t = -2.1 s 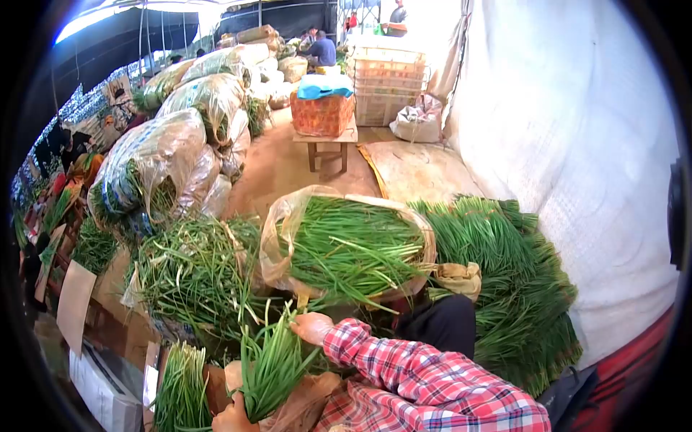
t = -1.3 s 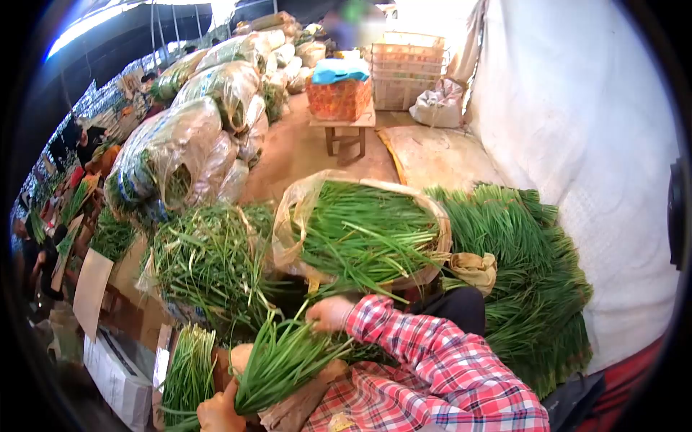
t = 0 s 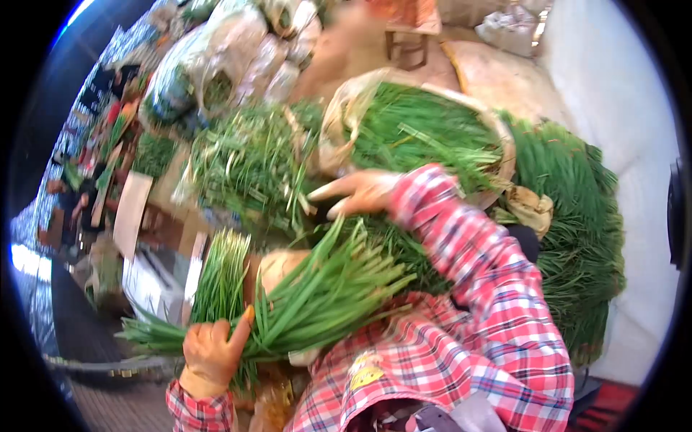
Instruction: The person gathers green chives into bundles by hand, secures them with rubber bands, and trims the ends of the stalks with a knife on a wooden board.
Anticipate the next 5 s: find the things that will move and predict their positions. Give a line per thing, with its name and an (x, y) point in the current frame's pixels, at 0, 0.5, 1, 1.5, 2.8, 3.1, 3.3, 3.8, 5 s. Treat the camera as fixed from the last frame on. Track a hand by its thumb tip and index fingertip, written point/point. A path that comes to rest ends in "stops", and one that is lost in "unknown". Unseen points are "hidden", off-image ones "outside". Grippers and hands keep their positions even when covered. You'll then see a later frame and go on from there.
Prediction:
bunch of green chives: (297, 308) (318, 294) (330, 267) (311, 271) (296, 262) (297, 261) (296, 261) (298, 262) (307, 261)
left hand: (234, 332)/(246, 315) (263, 346)/(264, 315) (301, 344)/(296, 326) (308, 343)/(304, 328) (312, 333)/(311, 325) (308, 333)/(307, 323) (306, 333)/(308, 328) (308, 334)/(308, 328) (322, 327)/(308, 311)
right hand: (340, 220)/(327, 202) (384, 240)/(384, 251) (416, 132)/(402, 132) (373, 213)/(374, 183) (321, 254)/(319, 250) (363, 278)/(336, 286) (486, 104)/(487, 118) (330, 254)/(334, 249) (310, 192)/(314, 191)

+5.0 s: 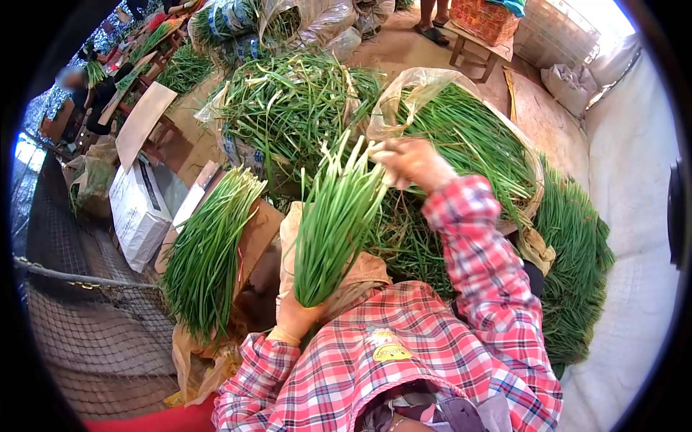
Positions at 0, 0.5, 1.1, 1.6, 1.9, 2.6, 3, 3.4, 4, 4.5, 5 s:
bunch of green chives: (333, 227) (341, 229) (337, 237) (334, 225) (334, 221) (330, 227) (329, 231) (326, 234) (321, 235) (324, 234) (318, 233)
left hand: (328, 300)/(317, 279) (331, 298)/(322, 282) (331, 298)/(319, 279) (324, 300)/(321, 288) (321, 299)/(318, 286) (312, 303)/(311, 296) (307, 306)/(307, 296) (295, 316)/(299, 309) (299, 315)/(303, 316) (296, 316)/(303, 313) (297, 317)/(299, 318)
right hand: (381, 158)/(379, 159) (364, 263)/(356, 263) (349, 229)/(353, 231) (363, 228)/(373, 210) (349, 299)/(356, 300) (380, 196)/(390, 186) (369, 207)/(371, 200) (440, 144)/(434, 143) (374, 216)/(386, 212) (387, 205)/(383, 200) (415, 171)/(409, 162)

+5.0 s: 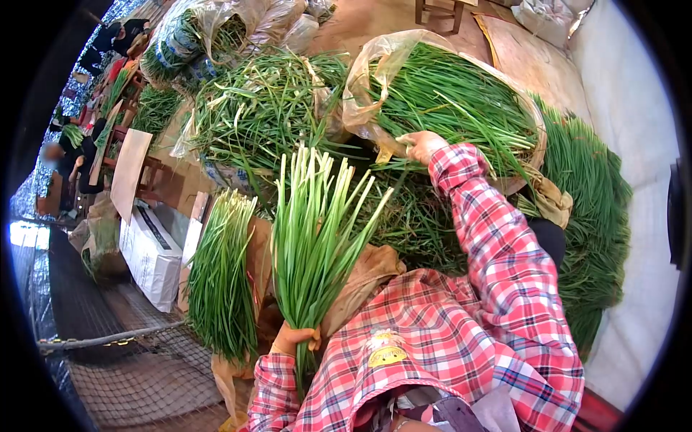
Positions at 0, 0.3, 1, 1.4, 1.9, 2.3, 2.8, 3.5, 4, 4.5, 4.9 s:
bunch of green chives: (314, 243) (316, 243) (301, 247) (304, 244) (304, 247) (305, 246) (308, 245) (307, 246) (312, 246) (318, 252) (320, 202)
left hand: (312, 333)/(316, 332) (312, 333)/(317, 327) (299, 331)/(311, 318) (302, 331)/(314, 315) (301, 331)/(313, 325) (304, 330)/(313, 334) (304, 329)/(314, 329) (307, 333)/(317, 324) (310, 332)/(320, 321) (314, 340)/(314, 331) (265, 270)/(258, 232)
right hand: (402, 148)/(394, 140) (354, 157)/(356, 154) (423, 192)/(418, 174) (365, 222)/(364, 199) (409, 212)/(408, 191) (360, 240)/(357, 222) (374, 220)/(372, 209) (363, 225)/(359, 216) (381, 188)/(381, 182) (433, 109)/(420, 115) (384, 292)/(347, 257)

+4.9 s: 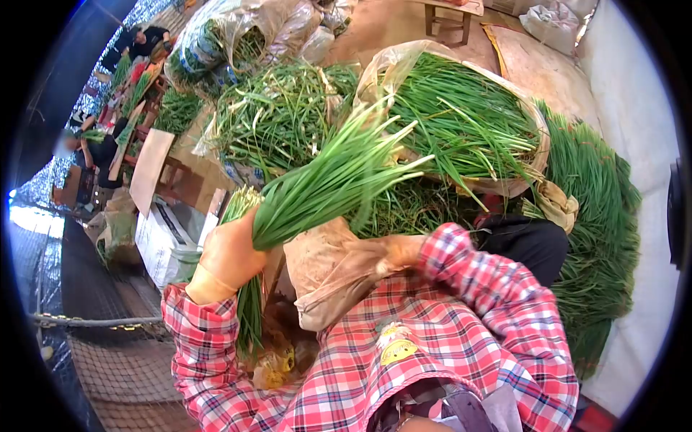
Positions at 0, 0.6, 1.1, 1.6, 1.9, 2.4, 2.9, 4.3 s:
bunch of green chives: (322, 186) (369, 195) (358, 190) (353, 194) (355, 194) (349, 203) (316, 236) (323, 248)
left hand: (270, 243)/(267, 210) (344, 272)/(351, 235) (378, 270)/(372, 244) (359, 257)/(346, 232) (367, 270)/(336, 225) (379, 264)/(376, 243) (296, 298)/(286, 272) (309, 305)/(289, 271)
right hand: (378, 273)/(348, 244) (377, 195)/(347, 194) (356, 221)/(337, 220) (374, 180)/(376, 163) (353, 209)/(346, 184) (358, 211)/(351, 202) (394, 151)/(393, 129) (346, 248)/(353, 245)

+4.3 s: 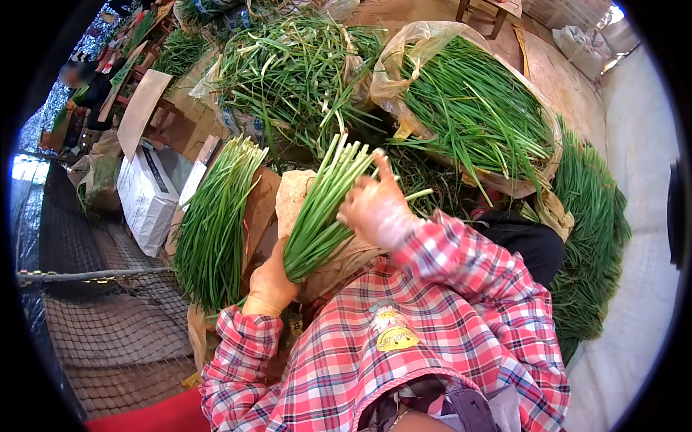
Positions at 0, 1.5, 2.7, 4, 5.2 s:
bunch of green chives: (322, 216) (367, 145) (409, 124) (383, 197) (403, 226)
left hand: (299, 277)/(282, 237) (351, 220)/(328, 170) (378, 208)/(361, 146) (324, 165)/(348, 142) (381, 167)/(395, 148)
right hand: (352, 220)/(359, 218) (380, 178)/(348, 144) (413, 143)/(372, 137) (406, 199)/(389, 176) (326, 109)/(318, 96)

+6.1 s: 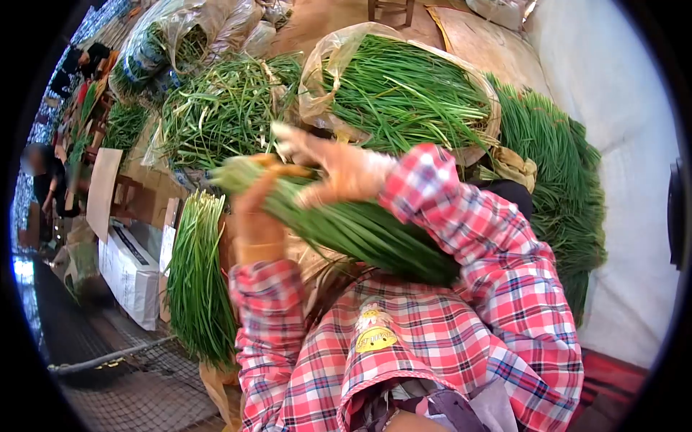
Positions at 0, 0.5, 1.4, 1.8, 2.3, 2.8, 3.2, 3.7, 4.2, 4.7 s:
bunch of green chives: (335, 225) (274, 132) (319, 178) (312, 156) (372, 107) (321, 150) (303, 163) (285, 179) (269, 207) (271, 214)
left hand: (270, 168)/(267, 154) (209, 74)/(200, 64) (398, 286)/(409, 276) (372, 286)/(399, 259) (338, 220)/(299, 162) (335, 236)/(326, 213) (312, 262)/(303, 241) (290, 274)/(276, 250) (278, 300)/(263, 281) (269, 314)/(250, 295)
right hand: (297, 202)/(278, 126) (326, 206)/(305, 175) (381, 178)/(309, 192) (333, 185)/(307, 200) (366, 141)/(354, 129) (366, 155)/(374, 165) (315, 173)/(332, 134) (301, 181)/(308, 164) (318, 162)/(327, 154) (367, 170)/(366, 166)

